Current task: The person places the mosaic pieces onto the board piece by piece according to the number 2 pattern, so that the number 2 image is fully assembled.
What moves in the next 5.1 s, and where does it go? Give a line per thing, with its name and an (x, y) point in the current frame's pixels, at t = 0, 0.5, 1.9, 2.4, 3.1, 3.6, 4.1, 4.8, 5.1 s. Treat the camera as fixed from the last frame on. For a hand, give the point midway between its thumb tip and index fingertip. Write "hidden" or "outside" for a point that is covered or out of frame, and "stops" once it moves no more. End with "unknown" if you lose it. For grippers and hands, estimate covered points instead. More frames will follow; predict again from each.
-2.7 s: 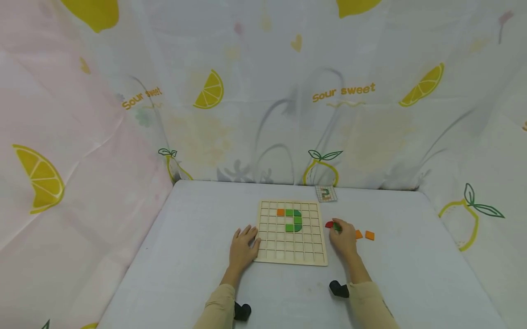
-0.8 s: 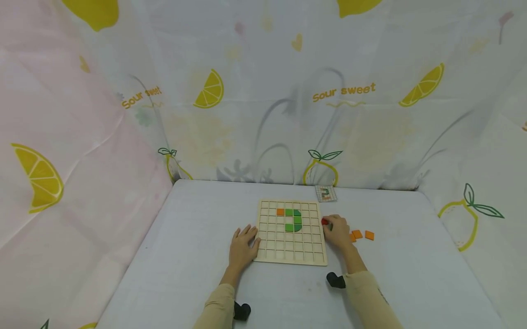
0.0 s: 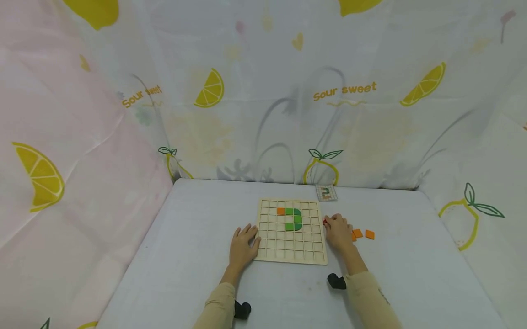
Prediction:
red quarter-circle tile: (324, 222) (327, 224) (278, 228) stops
right hand: (322, 222) (324, 225) (272, 230) (274, 230) (275, 230) (275, 230) (304, 220) (335, 233) (329, 233)

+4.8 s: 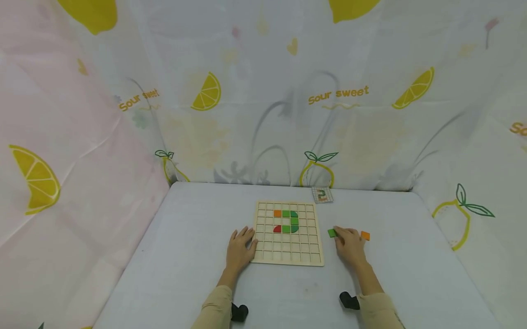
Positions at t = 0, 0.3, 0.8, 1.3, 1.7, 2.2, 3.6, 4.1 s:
green square tile: (333, 233) (327, 232) (328, 231) (316, 226) (279, 230) (272, 236) (276, 237) (277, 237)
right hand: (331, 234) (326, 234) (322, 231) (310, 227) (273, 230) (266, 236) (273, 243) (274, 247)

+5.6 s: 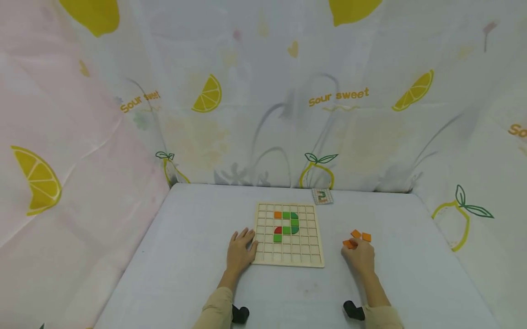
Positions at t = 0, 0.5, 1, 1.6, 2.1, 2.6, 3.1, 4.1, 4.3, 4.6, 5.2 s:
orange square tile: (348, 244) (293, 238) (274, 243) (275, 246) stops
orange square tile: (366, 237) (366, 237) (366, 237) (366, 237) (366, 237) (366, 237) (366, 237) (369, 244) (369, 247) (351, 243) (287, 247)
right hand: (343, 245) (286, 241) (268, 245) (267, 246) (267, 250) (268, 248) (293, 242) (365, 244) (365, 248) (345, 245) (282, 248)

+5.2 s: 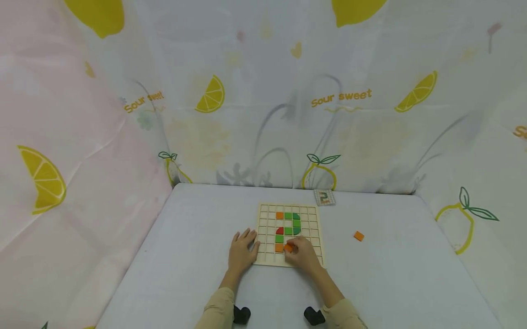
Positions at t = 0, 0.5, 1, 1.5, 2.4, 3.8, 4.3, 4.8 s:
right hand: (283, 249) (279, 252) (277, 251) (278, 250) (280, 249) (336, 237) (356, 239) (353, 239)

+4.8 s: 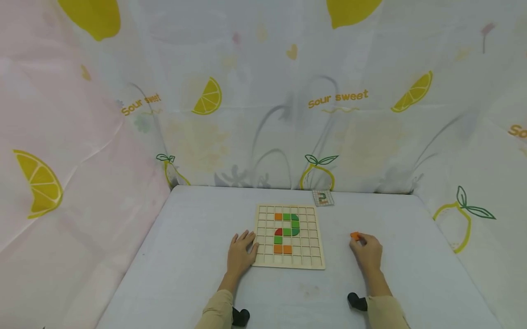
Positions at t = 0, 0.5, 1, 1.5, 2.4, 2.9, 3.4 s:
orange square tile: (356, 237) (319, 240) (300, 252) (297, 250) (297, 250) (297, 250) hidden
right hand: (352, 239) (315, 243) (294, 254) (291, 252) stops

